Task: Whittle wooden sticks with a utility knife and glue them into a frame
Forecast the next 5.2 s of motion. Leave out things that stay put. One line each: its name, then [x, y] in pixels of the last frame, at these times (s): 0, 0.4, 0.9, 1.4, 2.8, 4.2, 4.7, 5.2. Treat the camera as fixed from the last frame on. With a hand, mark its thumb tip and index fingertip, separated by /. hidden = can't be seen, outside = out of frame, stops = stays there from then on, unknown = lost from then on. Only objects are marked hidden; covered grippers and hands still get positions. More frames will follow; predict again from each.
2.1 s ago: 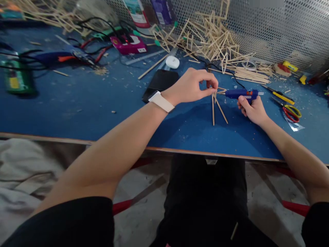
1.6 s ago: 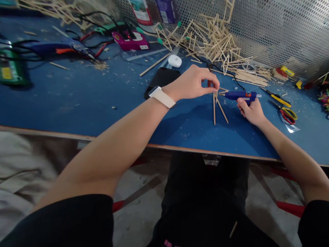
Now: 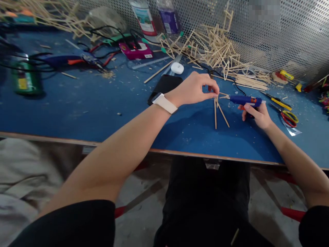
blue hot glue gun: [248, 101] [245, 101] [244, 99] [244, 99] [243, 99] [243, 99] [240, 101] [252, 96]
right hand: [243, 105]/[241, 109] [239, 101]/[240, 112] [237, 99]/[239, 110] [237, 100]/[239, 110] [236, 99]/[240, 111] [235, 100]/[238, 111] [235, 102]/[237, 112] [245, 97]/[245, 105]

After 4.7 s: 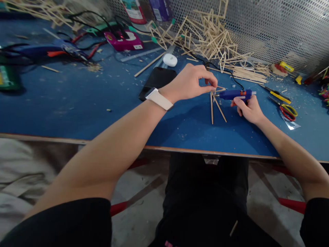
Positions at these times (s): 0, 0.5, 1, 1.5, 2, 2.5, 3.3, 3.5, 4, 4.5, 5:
blue hot glue gun: [238, 95] [251, 89] [241, 93] [250, 91] [261, 80] [254, 84] stops
right hand: [232, 95]/[234, 106] [243, 90]/[243, 99] [233, 97]/[238, 105] [243, 94]/[246, 101] [255, 80]/[256, 88] [249, 87]/[254, 89] [247, 86]/[253, 84] [248, 86]/[254, 84] [248, 86]/[254, 83] [225, 95]/[221, 88] [219, 92]/[214, 91]

